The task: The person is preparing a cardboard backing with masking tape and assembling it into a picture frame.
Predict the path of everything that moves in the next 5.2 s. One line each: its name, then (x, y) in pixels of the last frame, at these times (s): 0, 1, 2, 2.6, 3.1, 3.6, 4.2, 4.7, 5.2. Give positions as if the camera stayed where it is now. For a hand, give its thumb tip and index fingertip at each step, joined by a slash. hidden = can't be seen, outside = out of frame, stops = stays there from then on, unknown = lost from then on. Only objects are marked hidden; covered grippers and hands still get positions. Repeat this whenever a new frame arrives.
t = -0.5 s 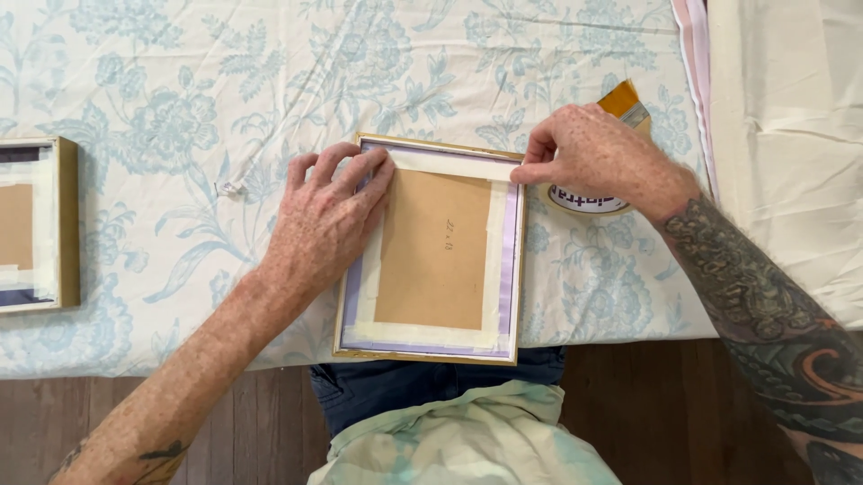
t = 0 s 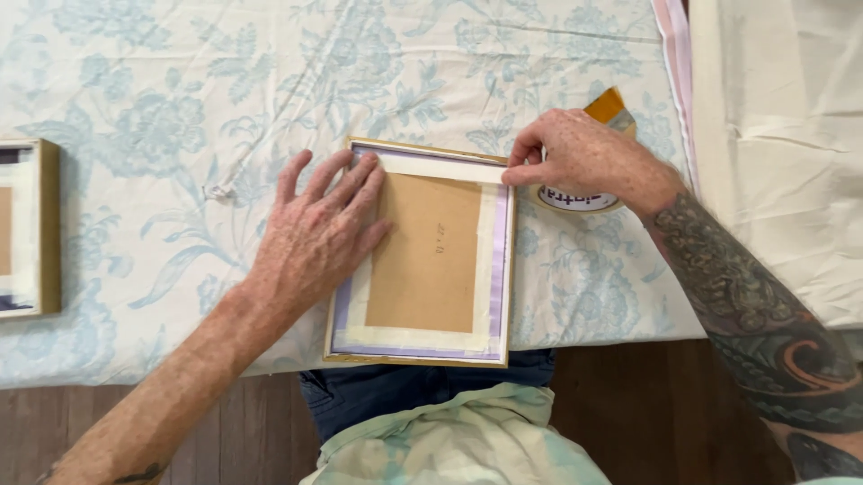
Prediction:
roll of masking tape: (580, 190) (569, 177) (567, 179) (559, 180) (558, 181) (561, 182) (569, 188) hidden hidden
left hand: (386, 221)/(380, 171) (403, 223)/(377, 165) (402, 226)/(379, 166) (451, 237)/(390, 160) (506, 243)/(480, 168) (402, 209)/(372, 165) (487, 218)/(482, 170) stops
right hand: (505, 182)/(518, 182) (492, 179)/(541, 176) (491, 181)/(539, 179) (487, 180)/(524, 175) (484, 177)/(518, 165) (488, 179)/(524, 172) (498, 163)/(534, 186) (506, 176)/(511, 175) (502, 177)/(508, 177)

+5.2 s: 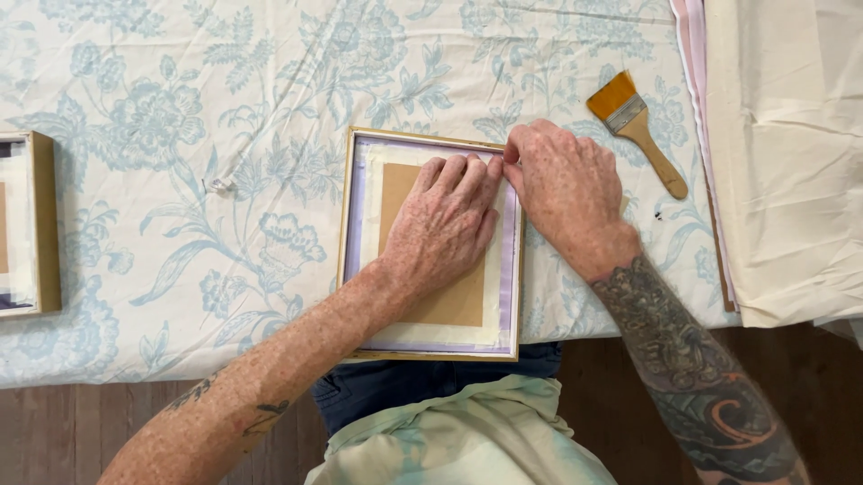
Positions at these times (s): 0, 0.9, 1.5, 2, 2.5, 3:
roll of masking tape: hidden (586, 190) (660, 227) (515, 217) (187, 313) (166, 236)
left hand: (490, 210)/(495, 160) (488, 211)/(500, 157) (491, 211)/(507, 156) (490, 289)/(435, 214) (255, 341)/(211, 306) (291, 287)/(270, 244)
right hand: (509, 168)/(516, 168) (548, 169)/(552, 167) (603, 195)/(611, 186) (493, 214)/(493, 163) (256, 348)/(237, 209) (426, 216)/(408, 173)

